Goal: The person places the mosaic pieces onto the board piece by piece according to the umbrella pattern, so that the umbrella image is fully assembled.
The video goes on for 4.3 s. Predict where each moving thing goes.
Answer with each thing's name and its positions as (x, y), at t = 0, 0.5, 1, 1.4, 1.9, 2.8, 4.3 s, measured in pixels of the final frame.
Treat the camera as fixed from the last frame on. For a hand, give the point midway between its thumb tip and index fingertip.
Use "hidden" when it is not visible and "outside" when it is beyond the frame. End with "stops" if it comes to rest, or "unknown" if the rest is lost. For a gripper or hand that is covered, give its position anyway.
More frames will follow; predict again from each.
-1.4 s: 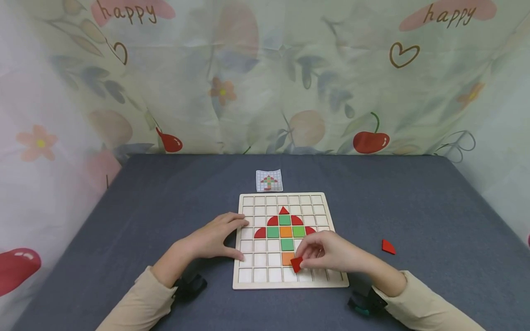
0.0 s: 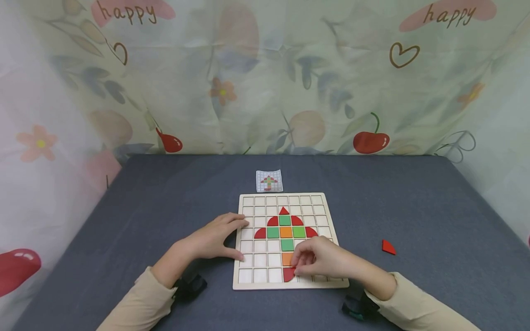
red quarter-circle mosaic piece: (388, 247) (388, 247) (388, 247) (387, 246) (376, 236) (336, 227) (293, 252)
right hand: (293, 268) (306, 250) (359, 233) (379, 242) (369, 234) (328, 227) (295, 249)

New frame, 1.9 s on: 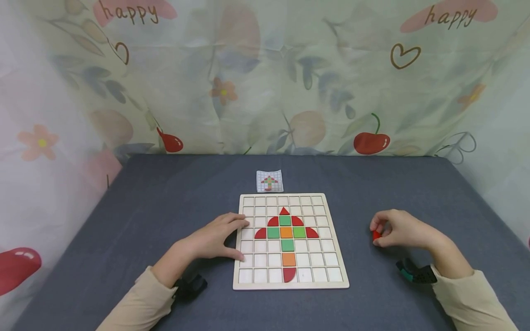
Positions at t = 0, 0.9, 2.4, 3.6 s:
red quarter-circle mosaic piece: (377, 236) (336, 228) (293, 252) (277, 274)
right hand: (369, 235) (329, 228) (295, 249) (271, 265)

